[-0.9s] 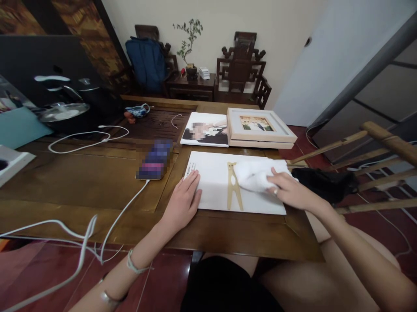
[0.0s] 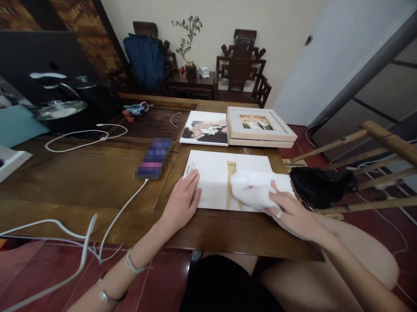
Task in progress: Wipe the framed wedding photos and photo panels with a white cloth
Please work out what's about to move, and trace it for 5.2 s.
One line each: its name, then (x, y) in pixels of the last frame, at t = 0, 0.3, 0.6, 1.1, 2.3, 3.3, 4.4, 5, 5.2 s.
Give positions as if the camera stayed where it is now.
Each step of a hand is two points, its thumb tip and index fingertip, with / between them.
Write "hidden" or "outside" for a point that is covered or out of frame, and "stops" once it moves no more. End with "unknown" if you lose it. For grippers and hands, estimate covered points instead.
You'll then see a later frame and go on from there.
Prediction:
white cloth: (259, 188) (246, 163) (233, 178) (229, 162) (219, 156) (260, 168) (249, 165) (238, 172) (234, 160)
right hand: (267, 207)/(264, 210) (231, 175)/(223, 172) (217, 203)/(209, 197) (224, 177)/(217, 178) (216, 155)/(211, 159) (268, 181)/(265, 185) (240, 179)/(231, 178) (233, 191)/(224, 191) (222, 175)/(215, 171)

